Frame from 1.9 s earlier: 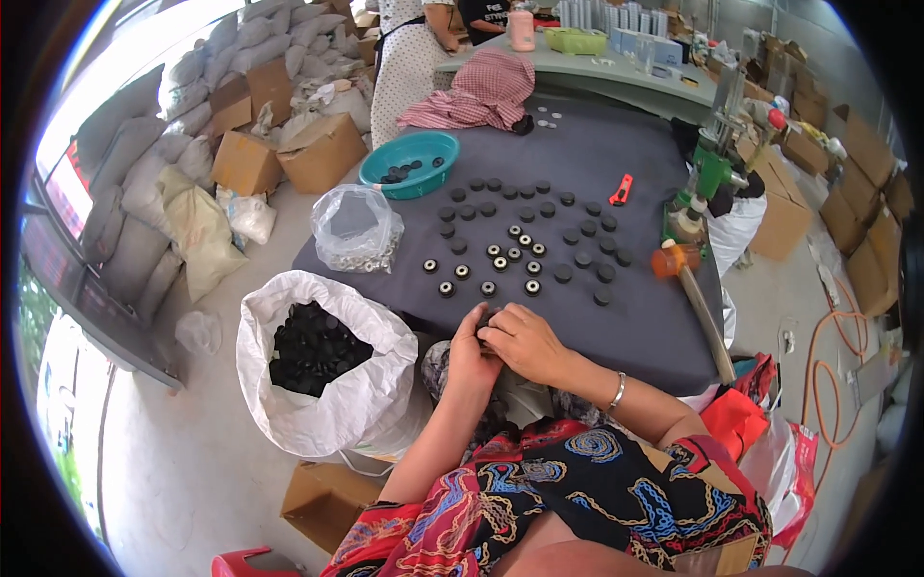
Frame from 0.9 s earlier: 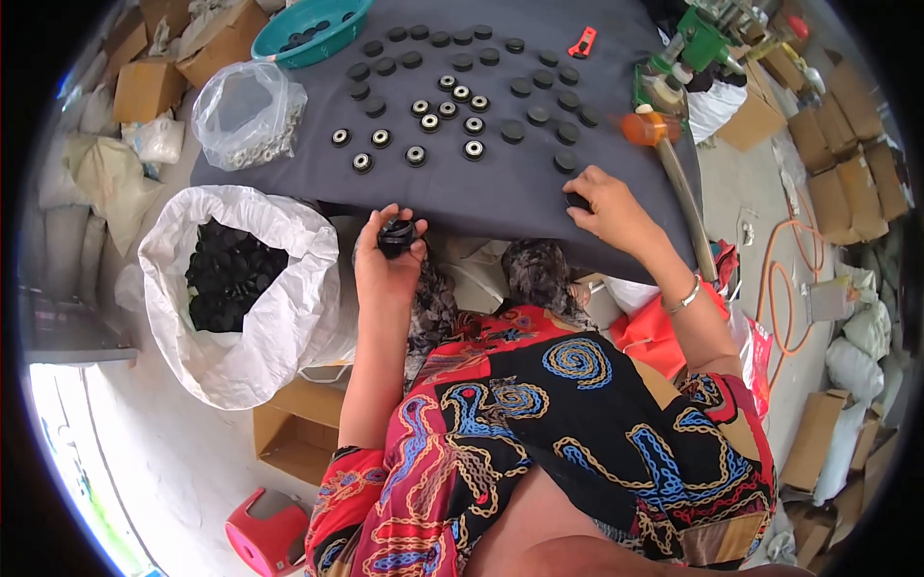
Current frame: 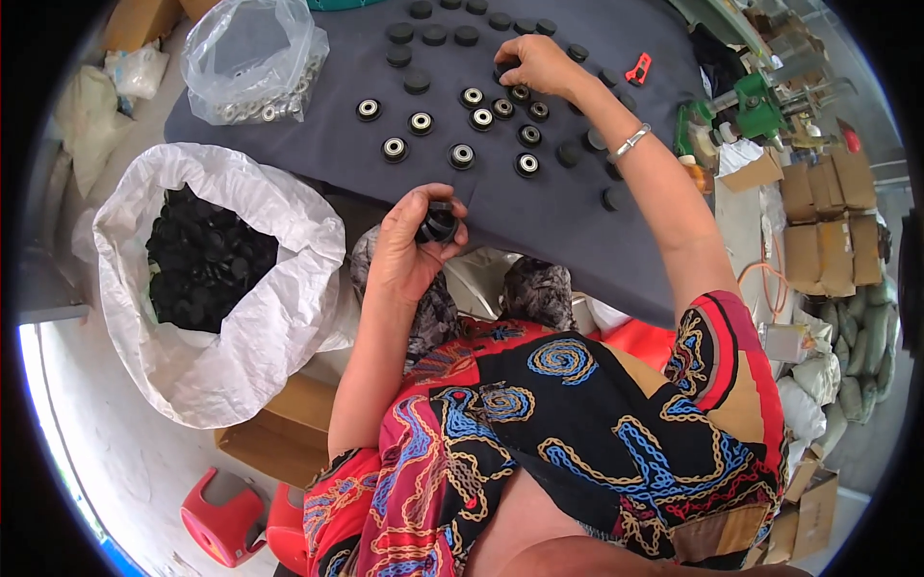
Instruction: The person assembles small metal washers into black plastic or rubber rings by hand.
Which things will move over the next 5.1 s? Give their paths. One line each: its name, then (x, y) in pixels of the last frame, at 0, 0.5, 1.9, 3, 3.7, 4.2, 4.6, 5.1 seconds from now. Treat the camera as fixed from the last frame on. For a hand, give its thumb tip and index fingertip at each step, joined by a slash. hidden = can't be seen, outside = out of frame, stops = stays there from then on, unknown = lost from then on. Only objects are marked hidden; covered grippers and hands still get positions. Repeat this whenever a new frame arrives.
handful of black plastic caps: (436, 222) (441, 221) (429, 230) (445, 231) (467, 250) stops
round black plastic cap: hidden hidden hidden (459, 208) (492, 225) (472, 215) (484, 220) (523, 186)
left hand: (414, 194)/(444, 191) (420, 188)/(448, 189) (417, 209)/(433, 197) (427, 200)/(448, 191) (455, 212)/(470, 211) (453, 221)/(471, 220) (452, 214)/(474, 225) (461, 211)/(483, 216)
right hand: (508, 79)/(500, 60) (489, 71)/(491, 53) (474, 110)/(467, 88) (452, 221)/(433, 199) (478, 239)/(463, 217) (485, 216)/(466, 206) (492, 224)/(480, 206) (521, 200)/(506, 170)

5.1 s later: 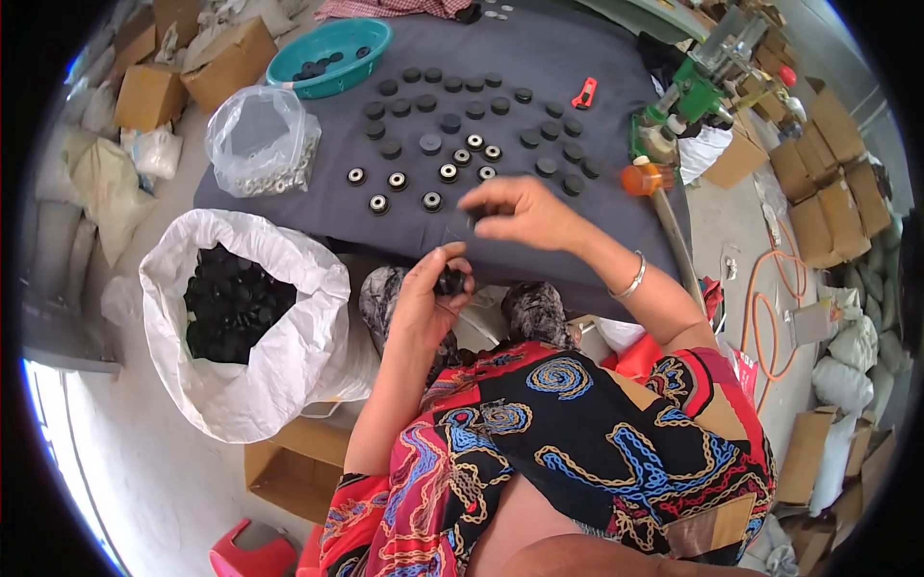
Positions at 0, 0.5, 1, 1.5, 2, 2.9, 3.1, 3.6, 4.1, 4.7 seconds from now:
handful of black plastic caps: (449, 281) (428, 277) (422, 263) (437, 273) (445, 276) (423, 277) (425, 279) (437, 290) (421, 278) (416, 275)
round black plastic cap: (476, 216) (451, 173) (445, 173) stops
round black plastic cap: hidden hidden hidden (448, 258) (453, 264) (437, 201) (431, 198) (443, 262) (440, 198) (436, 199)
left hand: (435, 247)/(457, 250) (415, 258)/(428, 248) (403, 240)/(423, 235) (417, 245)/(436, 239) (425, 248)/(447, 241) (423, 264)/(421, 247) (418, 252)/(429, 248) (431, 256)/(435, 263) (414, 265)/(418, 248) (408, 261)/(410, 248)
right hand: (479, 229)/(463, 207) (458, 183)/(447, 166) (444, 185)/(438, 167) (440, 275)/(432, 258) (450, 275)/(436, 249) (445, 208)/(431, 192) (441, 216)/(425, 196) (453, 273)/(432, 249) (446, 207)/(435, 187) (444, 209)/(433, 189)

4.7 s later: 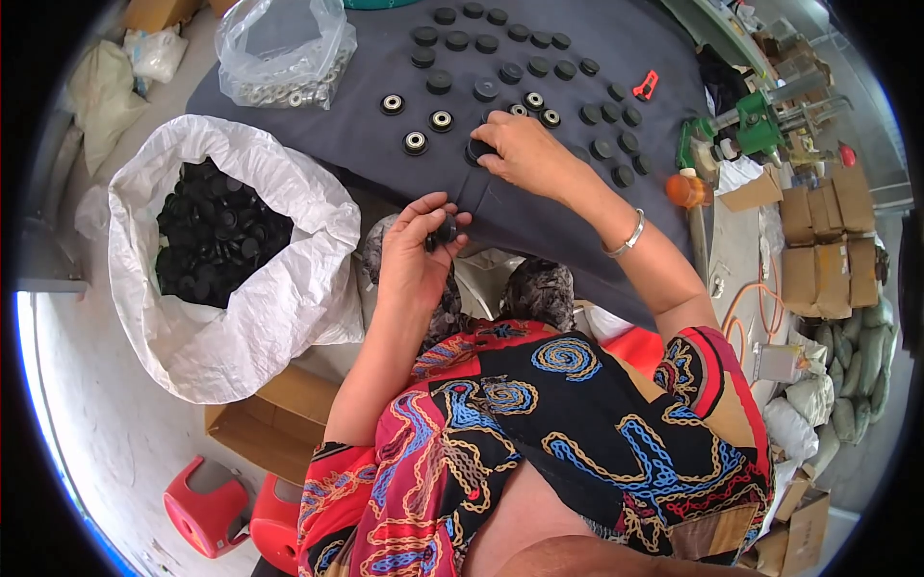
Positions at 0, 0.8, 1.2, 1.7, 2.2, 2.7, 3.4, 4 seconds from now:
handful of black plastic caps: (442, 231) (433, 241) (448, 242) (432, 245) (437, 231) (427, 229) (413, 226) (400, 226)
round black plastic cap: hidden hidden hidden (448, 207) (441, 204) (446, 173) (453, 132) (444, 119)
left hand: (437, 213)/(440, 197) (432, 218)/(437, 196) (443, 223)/(442, 200) (429, 207)/(431, 204) (435, 193)/(431, 196) (429, 195)/(427, 192) (412, 192)/(410, 186) (391, 190)/(402, 183)
right hand: (486, 161)/(478, 136) (454, 243)/(450, 222) (467, 241)/(465, 231) (454, 223)/(442, 190) (446, 200)/(430, 186) (434, 214)/(414, 194) (461, 149)/(444, 123) (453, 127)/(439, 107)

